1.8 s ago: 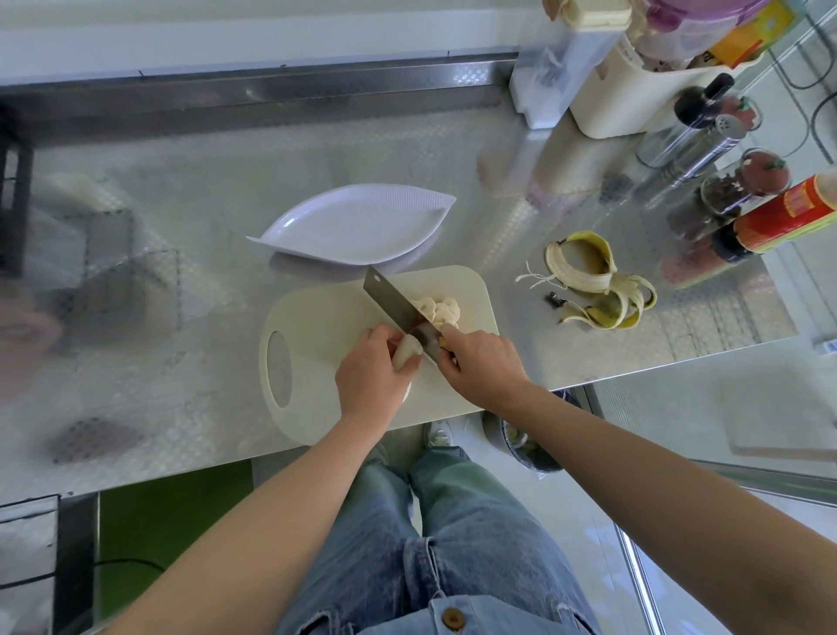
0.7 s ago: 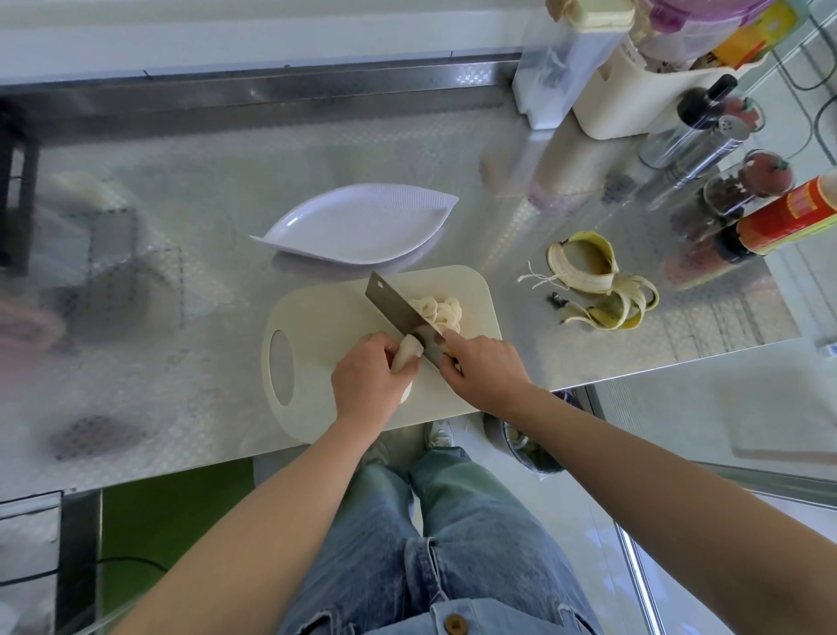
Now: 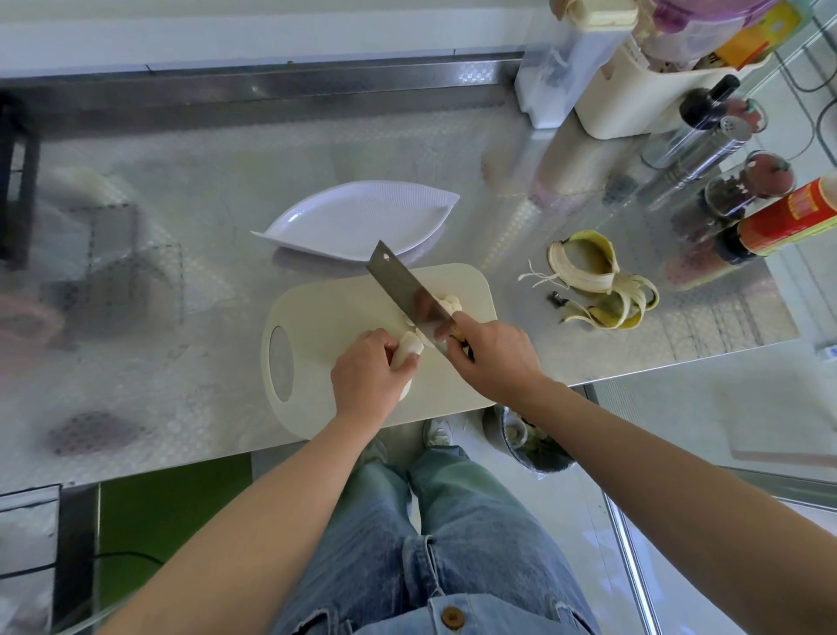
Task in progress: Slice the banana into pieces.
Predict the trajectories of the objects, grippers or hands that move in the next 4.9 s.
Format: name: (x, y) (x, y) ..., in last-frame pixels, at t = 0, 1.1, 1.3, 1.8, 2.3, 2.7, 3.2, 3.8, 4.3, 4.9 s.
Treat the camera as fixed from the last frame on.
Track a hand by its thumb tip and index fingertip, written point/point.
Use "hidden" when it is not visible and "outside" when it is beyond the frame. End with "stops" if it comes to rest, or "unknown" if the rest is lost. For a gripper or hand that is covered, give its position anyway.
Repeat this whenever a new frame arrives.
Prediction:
steel kitchen cleaver: (421, 305) (414, 308) (409, 313) (408, 320) (410, 316) (400, 318) (419, 314) (418, 307) (415, 308) (411, 306)
right hand: (453, 335)/(466, 339) (446, 335)/(457, 338) (443, 335)/(456, 340) (441, 344)/(452, 347) (445, 338)/(459, 344) (433, 342)/(442, 346) (448, 335)/(460, 342) (446, 333)/(461, 338) (446, 333)/(461, 338) (437, 333)/(452, 339)

